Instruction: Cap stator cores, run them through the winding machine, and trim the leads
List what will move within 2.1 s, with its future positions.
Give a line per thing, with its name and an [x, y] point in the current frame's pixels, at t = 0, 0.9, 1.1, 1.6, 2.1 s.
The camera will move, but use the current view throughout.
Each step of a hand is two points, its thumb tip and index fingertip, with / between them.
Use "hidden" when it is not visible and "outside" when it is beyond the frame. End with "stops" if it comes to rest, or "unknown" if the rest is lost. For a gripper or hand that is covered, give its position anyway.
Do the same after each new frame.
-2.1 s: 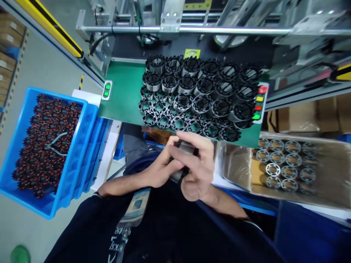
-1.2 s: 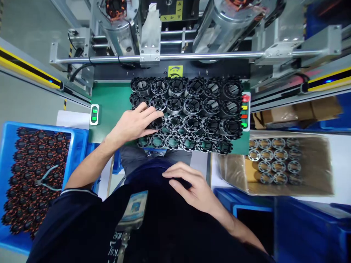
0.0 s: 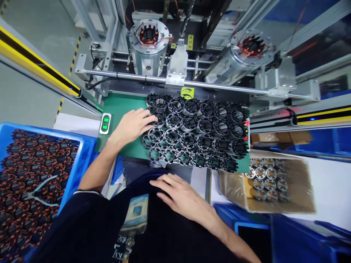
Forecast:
left hand: [153, 127]/[155, 121] [148, 113]/[157, 102] [154, 110]/[158, 104] [150, 112]/[157, 103] [56, 183]/[45, 186]
right hand: [158, 194]/[150, 183] [149, 189]/[141, 178] [149, 193]/[141, 181] [154, 197]/[145, 183] [156, 204]/[145, 193]

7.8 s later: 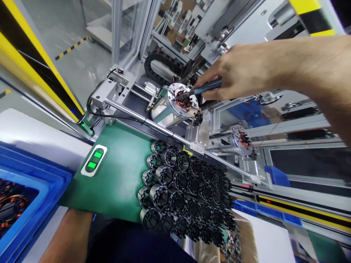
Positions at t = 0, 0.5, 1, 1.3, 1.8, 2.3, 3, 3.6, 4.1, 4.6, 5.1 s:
steel stator core with black caps: [161, 197] [161, 197] [161, 197] [161, 197] [161, 197] [161, 197] [161, 197] [168, 195] [174, 194] outside outside
steel stator core with black caps: hidden hidden [158, 167] [158, 167] [158, 167] [158, 167] [158, 167] [156, 171] [154, 174] outside outside
light blue cutting pliers: [202, 88] [298, 162] [235, 210] [229, 209] stops
copper-wound stator: [184, 99] [184, 99] [184, 99] [184, 99] [181, 90] [154, 130] [101, 205] [110, 187] [116, 190] stops
copper-wound stator: [243, 138] [243, 138] [243, 138] [243, 138] [234, 130] [235, 131] [193, 149] [126, 160] stops
right hand: [198, 96]/[194, 91] [294, 187]/[262, 144] [229, 220]/[235, 200] [253, 203]/[251, 179] [225, 144]/[225, 141] [222, 146]/[221, 144] [203, 176]/[200, 161] [154, 196]/[153, 177] [176, 214]/[175, 208] unknown

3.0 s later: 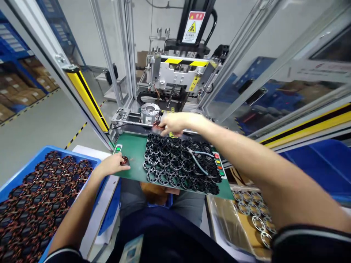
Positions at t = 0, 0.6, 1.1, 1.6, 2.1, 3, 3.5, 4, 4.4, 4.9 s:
steel stator core with black caps: [163, 162] [165, 162] [167, 161] [179, 169] [183, 173] [204, 111] stops
steel stator core with black caps: [152, 148] [152, 151] [152, 153] [158, 173] [162, 179] [152, 174] [160, 175] [157, 180] [154, 180] [144, 180]
copper-wound stator: [158, 127] [133, 146] stops
left hand: [131, 167]/[120, 170] [133, 165]/[129, 160] [156, 165]/[154, 161] [163, 186]/[156, 181] [170, 196]/[163, 188] [157, 176]/[148, 163] [154, 170]/[162, 170] [151, 173]/[161, 173] [152, 171]/[159, 175] [140, 172]/[148, 175]
right hand: [162, 134]/[163, 131] [147, 154]/[147, 148] [166, 167]/[165, 165] [184, 175]/[180, 159] [189, 179]/[177, 163] [200, 120]/[200, 108] unknown

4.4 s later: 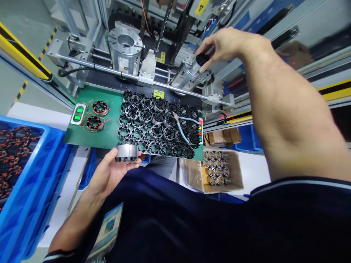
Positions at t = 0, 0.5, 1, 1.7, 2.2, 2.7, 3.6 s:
steel stator core with black caps: [127, 153] [114, 151] [119, 149] [122, 151] [120, 137] [117, 145] [125, 31]
left hand: [120, 145]/[133, 147] [107, 145]/[120, 146] [111, 142]/[122, 143] [118, 151]/[122, 140] [133, 144]/[114, 129] [134, 149]/[111, 139] [88, 139]/[93, 138]
right hand: [202, 71]/[198, 57] [201, 73]/[201, 55] [199, 71]/[200, 54] [190, 25]/[186, 35] unknown

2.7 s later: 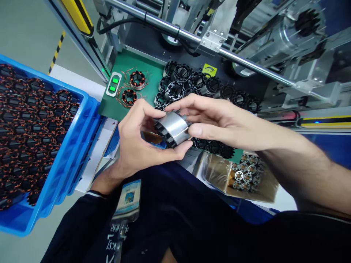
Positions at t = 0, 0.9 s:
steel stator core with black caps: [173, 129] outside
left hand: [191, 137]/[166, 120] [120, 114]/[123, 113]
right hand: [182, 134]/[164, 115] outside

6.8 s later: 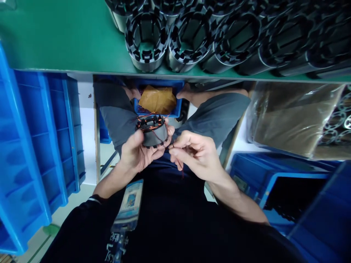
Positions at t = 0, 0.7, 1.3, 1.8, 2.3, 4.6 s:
copper-wound stator: [153, 131] [149, 139] [163, 166] [155, 151] [153, 152] [181, 147]
left hand: [145, 131]/[161, 123] [175, 162]/[165, 135] [176, 183]/[175, 152] [188, 181]/[164, 136] [176, 167]/[161, 138] [193, 161]/[197, 140]
right hand: [165, 162]/[176, 156] [170, 151]/[169, 152] [180, 153]/[188, 144] [186, 167]/[175, 170] [204, 153]/[199, 141] [227, 140]/[223, 153]

